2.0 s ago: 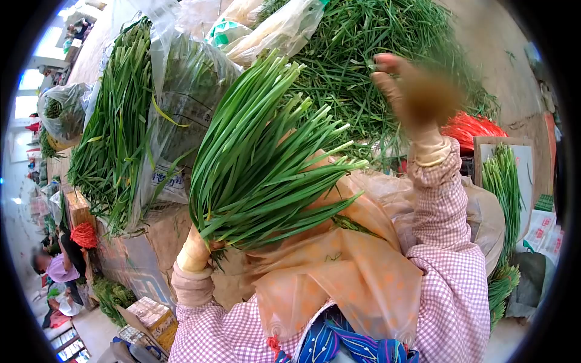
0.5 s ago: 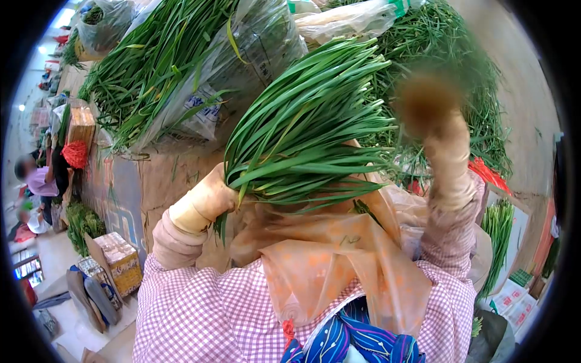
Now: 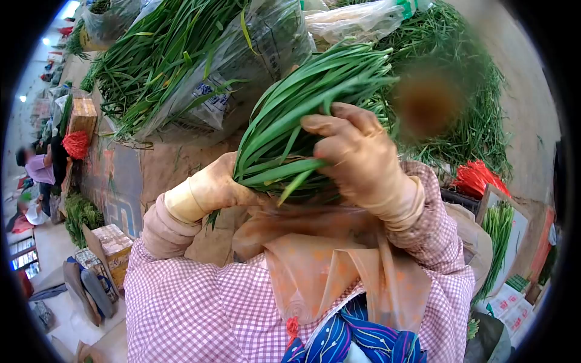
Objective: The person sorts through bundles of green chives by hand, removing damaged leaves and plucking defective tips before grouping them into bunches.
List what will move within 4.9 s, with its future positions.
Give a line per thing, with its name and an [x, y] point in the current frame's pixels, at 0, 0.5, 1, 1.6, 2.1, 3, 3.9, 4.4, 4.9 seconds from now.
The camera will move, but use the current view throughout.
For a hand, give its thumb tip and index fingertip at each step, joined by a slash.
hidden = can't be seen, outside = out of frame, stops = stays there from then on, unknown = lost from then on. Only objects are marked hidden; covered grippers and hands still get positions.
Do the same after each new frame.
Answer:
bunch of green chives: [300, 123] [309, 136] [300, 124] [308, 134] [310, 126] [311, 143] [309, 139] [321, 145] [321, 148]
single long chive stalk: hidden hidden hidden hidden [311, 182] [410, 99] [551, 218] hidden hidden
left hand: [272, 202]/[286, 163] [265, 191]/[277, 168] [266, 203]/[279, 173] [256, 191]/[271, 169] [265, 204]/[278, 174] [256, 192]/[272, 176] [284, 166]/[292, 148] [259, 197]/[265, 176] [254, 198]/[263, 181]
right hand: [324, 160]/[322, 147] [461, 113]/[466, 97] [295, 195]/[289, 185] [468, 119]/[472, 111] [302, 183]/[302, 175] [436, 93]/[433, 93] unknown

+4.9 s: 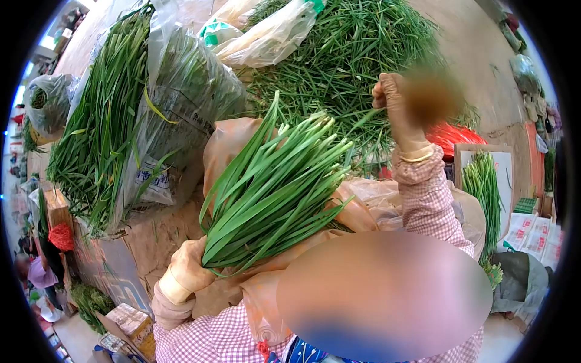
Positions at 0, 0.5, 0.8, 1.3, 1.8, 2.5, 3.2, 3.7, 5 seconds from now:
bunch of green chives: [271, 192] [268, 192] [268, 191] [269, 188] [276, 199] [273, 208] [276, 210] [268, 221] [280, 210]
left hand: [226, 262]/[228, 243] [227, 261]/[231, 242] [229, 249]/[237, 234] [233, 241]/[242, 229] [234, 265]/[232, 244] [234, 270]/[236, 241] [228, 269]/[230, 241] [240, 267]/[238, 245] [237, 260]/[239, 236]
right hand: [372, 76]/[364, 79] [387, 74]/[381, 73] [330, 140]/[321, 137] [349, 135]/[337, 124] [330, 101]/[318, 109] [344, 90]/[340, 93] [347, 136]/[345, 111] [304, 218]/[304, 203] [376, 115]/[369, 116]

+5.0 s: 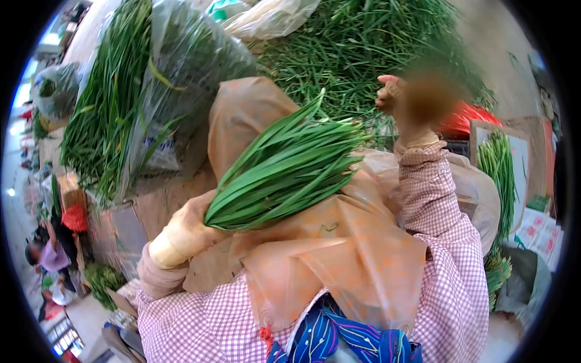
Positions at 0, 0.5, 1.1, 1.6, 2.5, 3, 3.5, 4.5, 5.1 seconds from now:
bunch of green chives: [283, 171] outside [290, 157] stops
left hand: [236, 222]/[240, 198] outside [215, 226]/[220, 179] [244, 221]/[225, 176] [247, 220]/[222, 179] [248, 220]/[225, 180] [237, 220]/[228, 179] [241, 214]/[230, 178] [260, 224]/[229, 177]
right hand: [386, 80]/[379, 81] [384, 98]/[360, 103] [357, 77]/[315, 77] [403, 92]/[392, 99] [392, 84]/[391, 81] [321, 95]/[323, 75] [311, 136]/[307, 121] [310, 117]/[304, 108] [360, 106]/[356, 91]

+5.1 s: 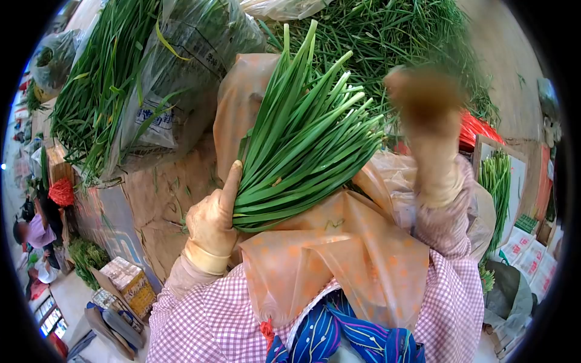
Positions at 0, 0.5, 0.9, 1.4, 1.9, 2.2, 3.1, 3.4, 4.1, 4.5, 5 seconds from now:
bunch of green chives: [300, 145] [289, 141] [293, 151] [295, 156] [289, 155] [290, 155] [290, 153] [290, 156] [285, 150] [300, 152] [312, 150]
left hand: [261, 213]/[234, 161] [249, 217]/[234, 167] [257, 220]/[230, 168] [253, 222]/[232, 171] [253, 216]/[232, 168] [252, 214]/[231, 168] [245, 208]/[232, 168] [246, 208]/[234, 167] [242, 211]/[227, 172] [244, 242]/[233, 186] [309, 157]/[286, 116]
right hand: [387, 104]/[386, 89] [277, 201]/[277, 187] [474, 98]/[461, 98] [367, 96]/[367, 97] [325, 132]/[324, 110] [384, 97]/[383, 92] [325, 109]/[312, 92] [329, 100]/[322, 98] [406, 136]/[382, 127] [387, 119]/[339, 106] [379, 106]/[350, 98]

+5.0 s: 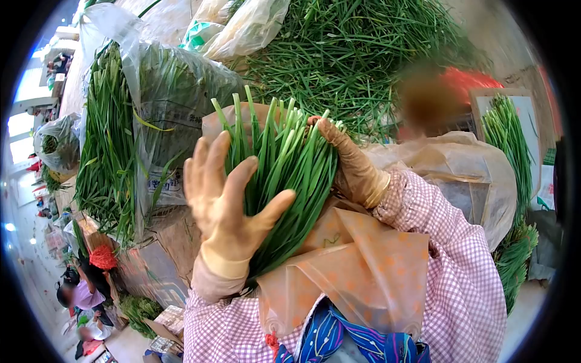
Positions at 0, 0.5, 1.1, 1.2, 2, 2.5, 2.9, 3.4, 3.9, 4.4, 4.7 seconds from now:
bunch of green chives: [281, 181] [283, 182] [295, 183] [299, 192] [321, 206] [314, 203] [307, 202] [307, 201] [313, 203] [309, 201] [309, 200]
left hand: [282, 188]/[247, 162] [260, 134]/[218, 109] [329, 164]/[293, 101] [333, 174]/[312, 106] [341, 191]/[348, 153] [315, 176]/[329, 148] [301, 167]/[320, 150] [307, 168]/[323, 144] [313, 198]/[324, 146] [298, 192]/[315, 146] [301, 195]/[319, 155]
right hand: [328, 118]/[305, 120] [322, 116]/[296, 110] [317, 116]/[304, 98] [322, 126]/[309, 104] [402, 55]/[356, 46] [358, 151]/[349, 159] [357, 152]/[353, 135] [340, 170]/[340, 163] [353, 124]/[356, 113] [350, 153]/[350, 144] [425, 71]/[426, 68]

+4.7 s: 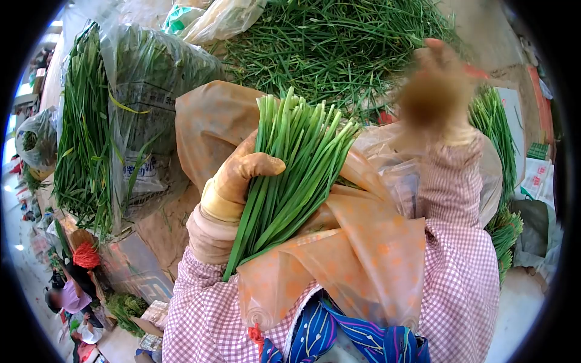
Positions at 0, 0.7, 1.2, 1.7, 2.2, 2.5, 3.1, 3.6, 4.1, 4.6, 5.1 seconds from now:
bunch of green chives: [290, 174] [290, 176] [285, 176] [288, 176] [291, 174] [289, 177] [288, 186] [295, 181] [293, 177] [292, 180] [291, 182]
short chive sprig: hidden hidden hidden hidden [402, 29] [375, 46] hidden hidden hidden hidden hidden
left hand: [282, 168]/[300, 126] [280, 169]/[299, 120] [275, 161]/[298, 124] [273, 168]/[297, 125] [273, 165]/[300, 126] [272, 166]/[298, 126] [278, 156]/[305, 123] [300, 183]/[307, 123] [303, 176]/[311, 126] [298, 176]/[304, 129] [312, 175]/[319, 126]
right hand: [411, 52]/[411, 49] [321, 116]/[319, 112] [311, 139]/[305, 118] [330, 119]/[334, 109] [432, 54]/[425, 53] [405, 62]/[404, 64] [348, 155]/[347, 143] [403, 50]/[384, 48] [402, 88]/[378, 83] [366, 120]/[366, 119] [337, 133]/[295, 92]

